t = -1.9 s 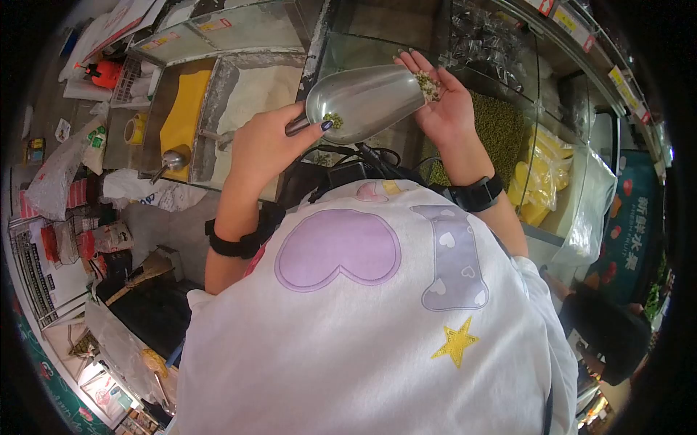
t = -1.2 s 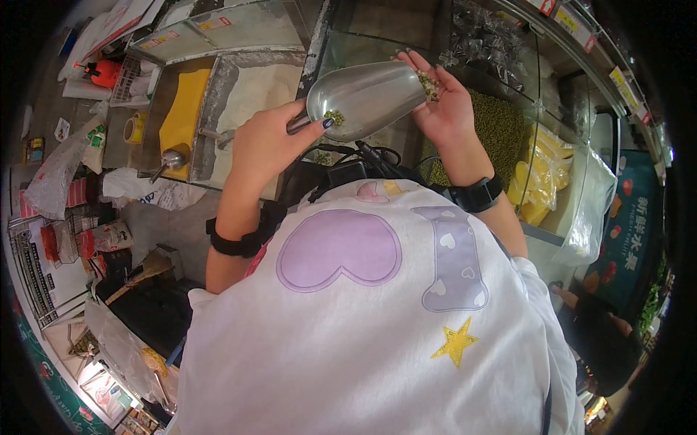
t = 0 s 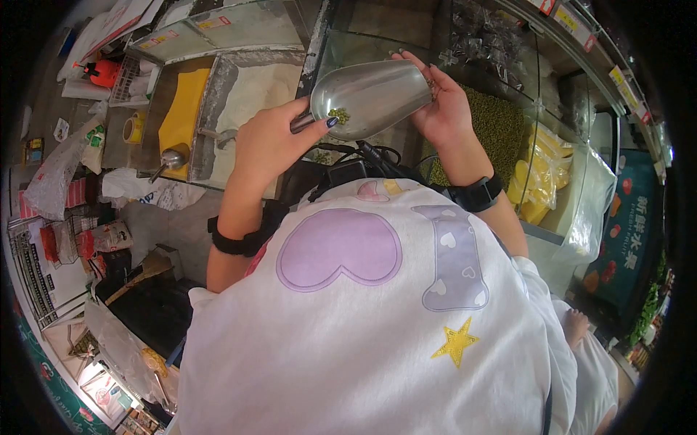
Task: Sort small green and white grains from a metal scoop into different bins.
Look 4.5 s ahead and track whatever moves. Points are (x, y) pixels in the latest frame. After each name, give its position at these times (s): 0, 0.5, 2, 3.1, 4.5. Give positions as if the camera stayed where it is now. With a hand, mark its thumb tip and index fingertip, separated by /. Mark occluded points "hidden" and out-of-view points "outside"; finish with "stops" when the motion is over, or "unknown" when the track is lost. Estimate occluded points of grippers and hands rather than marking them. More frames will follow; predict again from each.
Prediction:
handful of mixed white and green grains: (433, 89) hidden (451, 100) (446, 86) (446, 87)
right hand: (433, 67)/(403, 54) (432, 66)/(402, 54) (468, 72)/(464, 65) (454, 63)/(426, 39) (449, 65)/(420, 43)

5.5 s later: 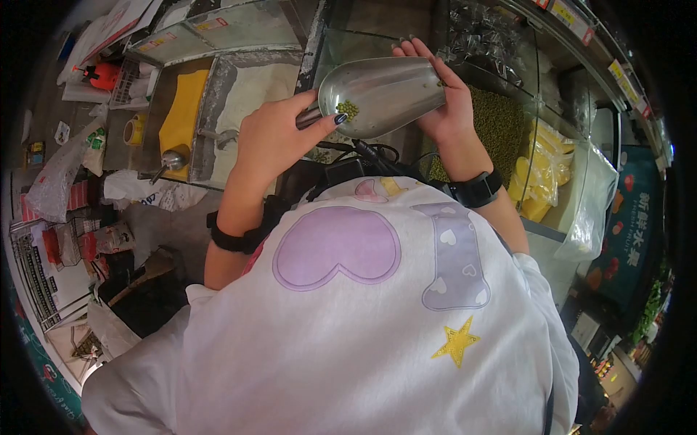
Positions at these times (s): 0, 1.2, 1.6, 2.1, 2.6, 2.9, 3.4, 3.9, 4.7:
metal scoop: (378, 96) (378, 95) (379, 96) (364, 85) (353, 85) (362, 90) (374, 91) (376, 92) (378, 94)
handful of mixed white and green grains: hidden hidden hidden (423, 95) (440, 87) (437, 83) (441, 85) (442, 81) hidden
left hand: (329, 123)/(317, 98) (328, 123)/(318, 98) (329, 124)/(320, 101) (320, 117)/(319, 113) (308, 119)/(305, 118) (315, 120)/(308, 110) (324, 120)/(313, 100) (327, 120)/(316, 97) (332, 122)/(319, 99)
right hand: (437, 58)/(410, 41) (438, 62)/(406, 41) (436, 59)/(406, 43) (437, 80)/(419, 70) (456, 64)/(439, 44) (452, 60)/(425, 36) (447, 57)/(415, 36) (444, 58)/(410, 38) (440, 59)/(411, 39)

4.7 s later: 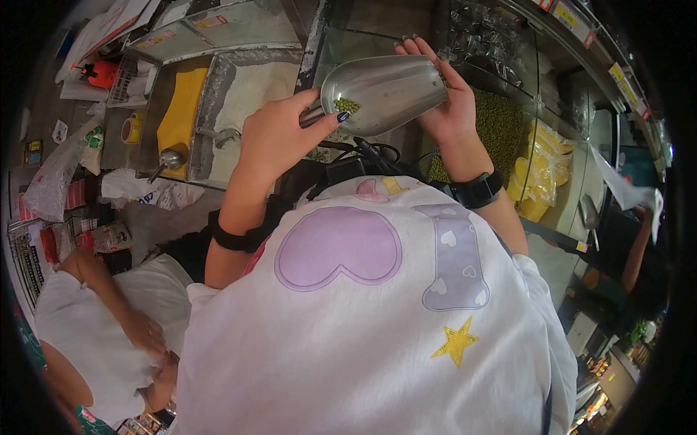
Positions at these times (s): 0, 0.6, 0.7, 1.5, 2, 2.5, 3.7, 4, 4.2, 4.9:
metal scoop: (381, 95) (382, 95) (381, 95) (369, 91) (361, 88) (369, 92) (383, 98) (383, 98) (380, 98) (364, 93)
handful of mixed white and green grains: hidden hidden hidden hidden (426, 95) (451, 89) (449, 86) (449, 85) (447, 86) (429, 87)
right hand: (443, 60)/(414, 39) (443, 58)/(414, 40) (445, 58)/(413, 39) (444, 60)/(413, 39) (440, 83)/(418, 71) (465, 67)/(457, 51) unknown

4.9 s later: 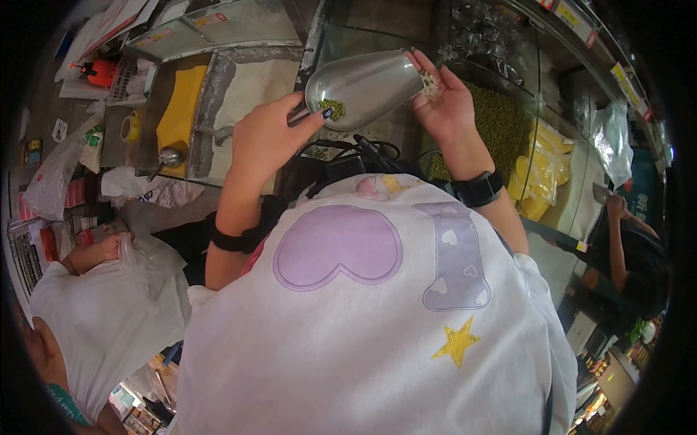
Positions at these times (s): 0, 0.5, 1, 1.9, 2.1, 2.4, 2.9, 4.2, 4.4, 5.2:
right hand: (443, 69)/(413, 52) (443, 64)/(413, 47) (441, 65)/(413, 48) (437, 65)/(409, 51) (436, 65)/(409, 51) (436, 65)/(408, 51) (423, 67)/(406, 53) (434, 68)/(409, 50) (433, 70)/(408, 52) (418, 72)/(405, 54)

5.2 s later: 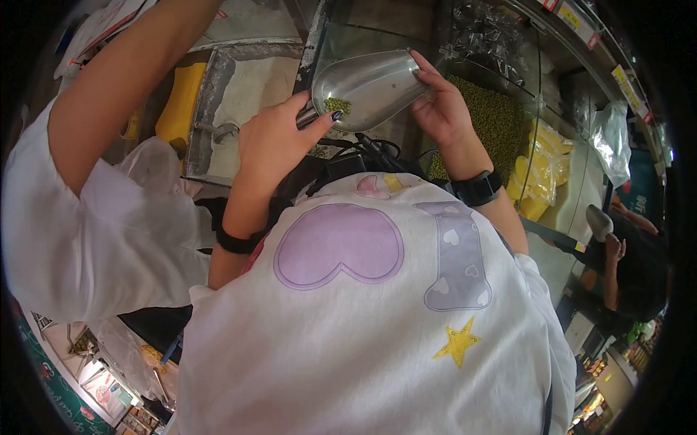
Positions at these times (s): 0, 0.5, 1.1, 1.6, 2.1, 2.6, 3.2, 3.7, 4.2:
metal scoop: (366, 89) (367, 88) (369, 88) (369, 88) (369, 89) (371, 87) (372, 88) (380, 95) (385, 95)
handful of mixed white and green grains: (432, 86) (433, 85) (434, 87) (434, 87) (434, 87) (434, 86) (453, 89) (450, 85) hidden
left hand: (331, 119)/(311, 101) (329, 119)/(308, 102) (332, 118)/(313, 103) (331, 120)/(312, 104) (333, 119)/(315, 103) (331, 118)/(317, 106) (331, 120)/(317, 105) (333, 122)/(321, 97) (339, 120)/(326, 93)
right hand: (421, 72)/(408, 53) (441, 69)/(416, 47) (440, 67)/(414, 46) (444, 66)/(414, 49) (442, 64)/(411, 47) (440, 64)/(412, 46) (473, 68)/(464, 56) (465, 61)/(438, 35) unknown

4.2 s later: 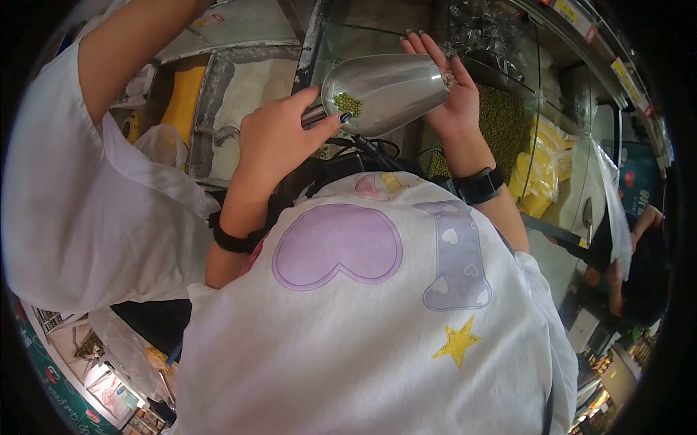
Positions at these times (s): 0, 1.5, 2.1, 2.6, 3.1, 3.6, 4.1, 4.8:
metal scoop: (381, 94) (380, 90) (358, 83) (357, 87) (371, 95) (376, 95) stops
handful of mixed white and green grains: hidden (446, 79) (422, 90) (443, 84) (441, 81) stops
left hand: (335, 120)/(322, 94) (336, 118)/(322, 91) (320, 116)/(309, 109) (313, 120)/(305, 113) (322, 125)/(311, 102) (331, 123)/(317, 97) stops

